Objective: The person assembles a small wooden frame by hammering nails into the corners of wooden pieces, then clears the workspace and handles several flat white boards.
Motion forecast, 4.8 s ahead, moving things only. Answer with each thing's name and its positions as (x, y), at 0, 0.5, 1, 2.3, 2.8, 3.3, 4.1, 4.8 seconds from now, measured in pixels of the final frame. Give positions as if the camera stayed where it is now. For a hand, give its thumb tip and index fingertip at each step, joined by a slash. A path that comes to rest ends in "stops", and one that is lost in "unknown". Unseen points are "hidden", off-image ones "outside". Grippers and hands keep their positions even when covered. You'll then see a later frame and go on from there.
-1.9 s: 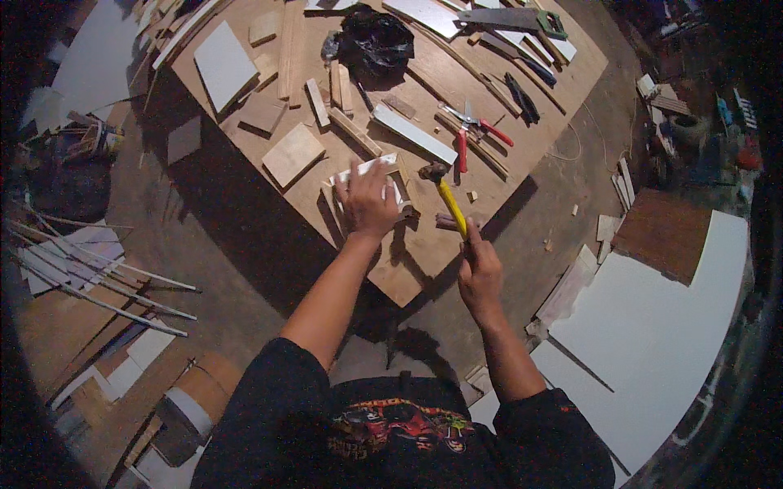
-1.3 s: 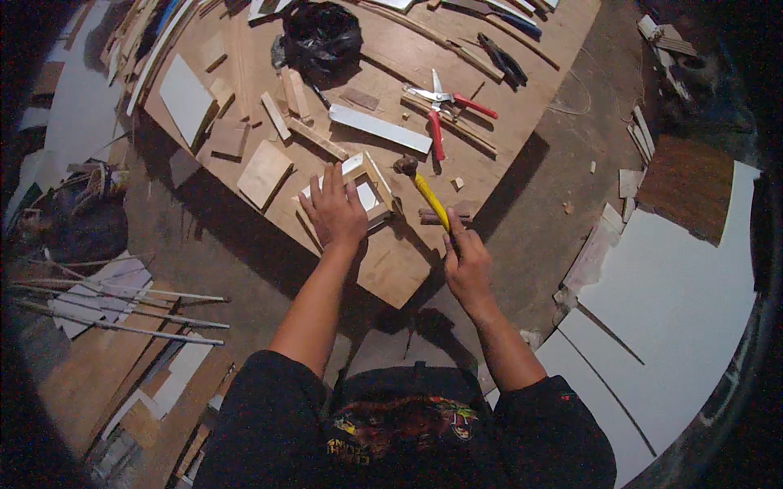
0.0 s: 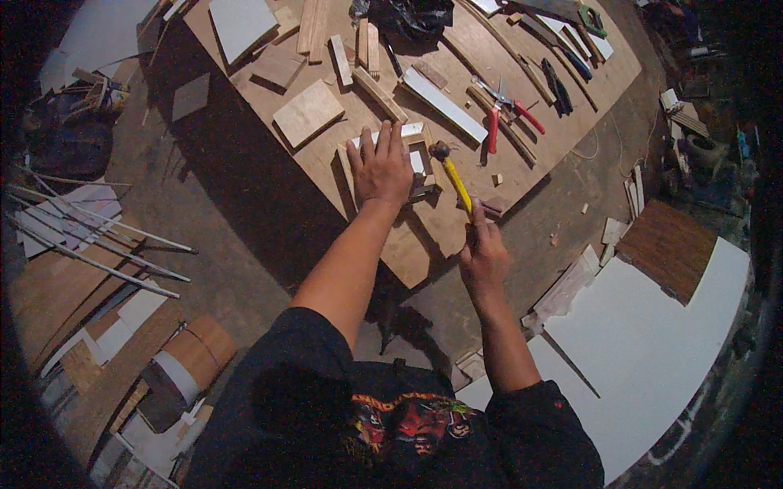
yellow-handled hammer: (459, 186) (461, 192) (460, 184) (465, 186) (454, 187) (455, 186) (461, 184) (489, 110)
right hand: (476, 238)/(480, 202) (473, 238)/(479, 203) (470, 234)/(478, 200) (465, 233)/(478, 202) (464, 233)/(471, 198) (469, 233)/(473, 199) (470, 234)/(478, 201) (502, 149)/(507, 126)

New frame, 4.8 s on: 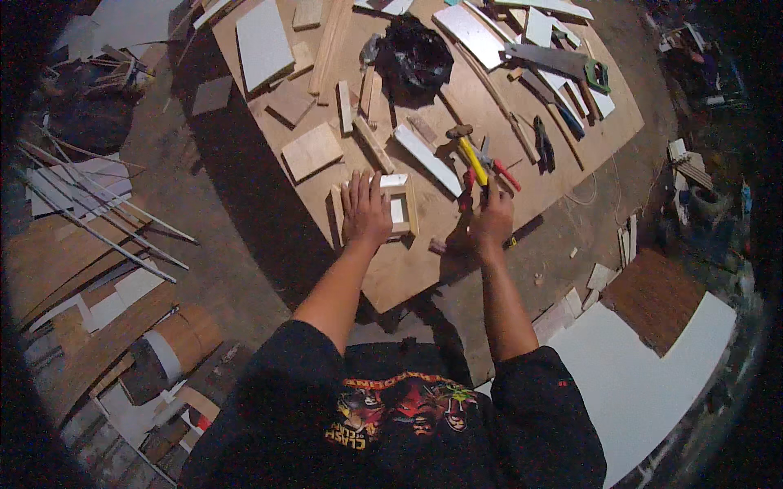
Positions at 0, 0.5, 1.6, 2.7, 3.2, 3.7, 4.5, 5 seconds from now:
yellow-handled hammer: (475, 163) (465, 144) (470, 149) stops
small wooden frame with white panels: (376, 209) (379, 212) (374, 228) (376, 212) (377, 213) (378, 210) (371, 218) (374, 216)
small metal nail: hidden hidden hidden hidden (420, 55) (414, 123) (389, 196) (385, 191)
left hand: (385, 199)/(374, 173) (383, 209)/(365, 185) (343, 230)/(332, 218) (344, 204)/(340, 189) (343, 205)/(340, 190) (347, 201)/(342, 186) (374, 213)/(373, 200) (373, 201)/(379, 195)
right hand: (482, 199)/(490, 179) (467, 161)/(471, 143) (416, 64)/(421, 59) (414, 63)/(412, 58) (418, 57)/(418, 56) (418, 120)/(418, 120) (401, 201)/(400, 193) (398, 200)/(393, 191)

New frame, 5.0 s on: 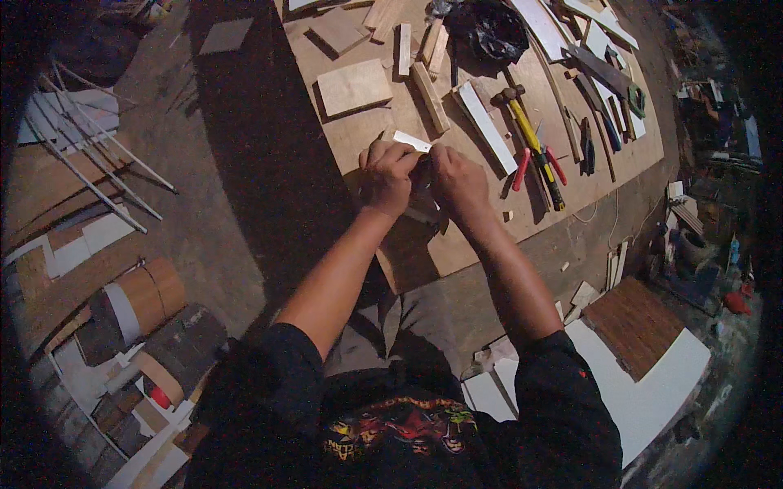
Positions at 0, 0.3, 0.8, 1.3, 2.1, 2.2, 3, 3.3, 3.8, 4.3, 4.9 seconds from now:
yellow-handled hammer: (526, 130) (526, 130) (526, 129) (461, 193) (451, 190) (452, 189) (463, 195) (461, 192) (447, 193) (455, 201) (455, 195)
left hand: (412, 161)/(419, 156) (420, 164)/(419, 158) (417, 164)/(418, 157) (419, 166)/(418, 157) (417, 162)/(415, 157) (417, 162)/(416, 157) (401, 132)/(376, 133) stops
right hand: (440, 167)/(437, 155) (510, 160)/(525, 152) (528, 164)/(536, 158) (472, 244)/(478, 213) (464, 241)/(466, 212) (464, 240)/(467, 210) (471, 246)/(476, 216) (467, 244)/(473, 213) (459, 246)/(462, 215) (453, 246)/(468, 217) (452, 246)/(467, 214)

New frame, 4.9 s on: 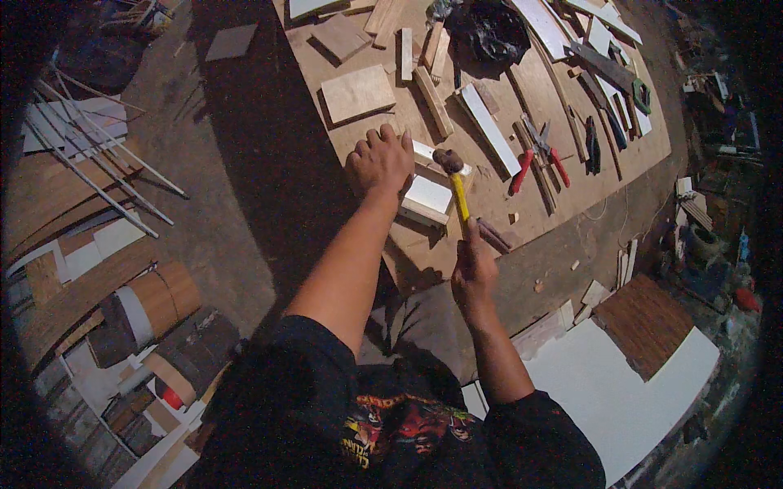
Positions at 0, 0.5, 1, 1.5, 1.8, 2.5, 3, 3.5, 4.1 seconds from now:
yellow-handled hammer: (460, 198) (449, 194) (452, 200) (454, 190) (456, 194) (467, 186) (471, 193) (495, 154) (497, 151)
left hand: (405, 136)/(383, 136) (403, 135)/(382, 133) (402, 136)/(382, 135) (403, 135)/(381, 137) (404, 134)/(382, 134) (403, 135)/(382, 136) (399, 135)/(377, 136) (384, 164)/(367, 157) (400, 142)/(392, 126)
right hand: (459, 248)/(472, 216) (457, 245)/(463, 215) (457, 247)/(461, 216) (457, 247)/(466, 211) (458, 245)/(465, 212) (467, 237)/(474, 206) (471, 235)/(477, 207) (487, 189)/(496, 170) (442, 178)/(452, 178)

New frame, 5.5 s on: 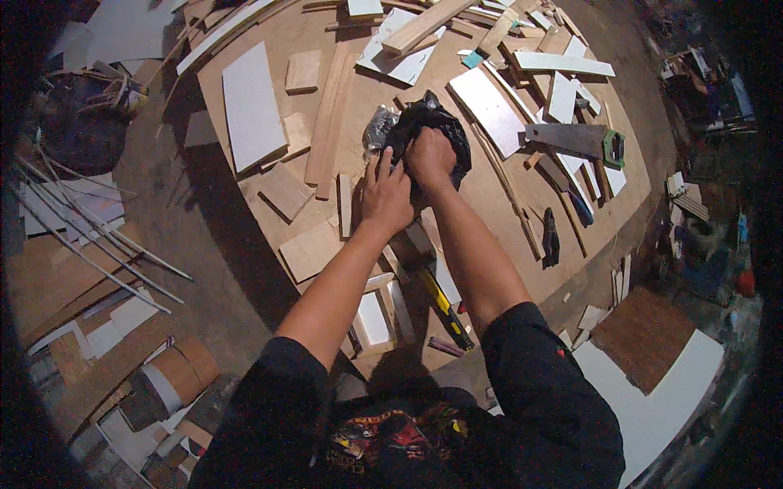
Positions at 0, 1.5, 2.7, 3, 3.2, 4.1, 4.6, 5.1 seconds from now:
small wooden frame with white panels: (377, 317) (375, 319) (361, 319) stops
small metal nail: hidden (403, 276) (401, 289) (399, 290) stops
left hand: (403, 197)/(401, 177) (364, 326)/(348, 313) (398, 308)/(392, 296) (397, 304)/(392, 292) (396, 303)/(391, 292) (395, 305)/(389, 292) (391, 299)/(391, 291) (397, 298)/(395, 295)
right hand: (417, 140)/(424, 140) (408, 278)/(410, 272) (410, 299)/(404, 285) (408, 300)/(402, 287) (407, 303)/(402, 288) (405, 301)/(401, 288) (406, 300)/(400, 290) (452, 300)/(460, 287)

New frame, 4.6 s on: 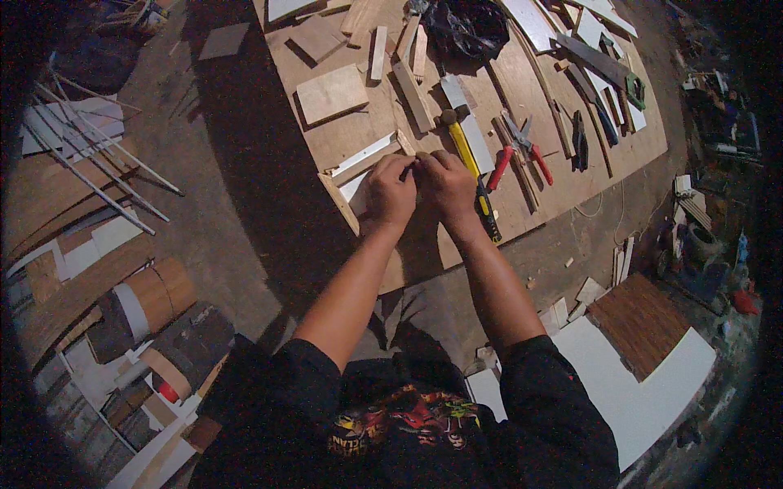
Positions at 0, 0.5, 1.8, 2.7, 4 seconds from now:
yellow-handled hammer: (466, 154) (466, 154) (445, 191) (458, 195) (440, 190)
left hand: (409, 169)/(410, 158) (417, 163)/(414, 161) (417, 167)/(412, 163) (388, 148)/(382, 140) (380, 132)/(368, 135)
right hand: (426, 170)/(421, 155) (474, 187)/(485, 171) (457, 239)/(462, 205) (463, 239)/(470, 209) (453, 241)/(458, 208)

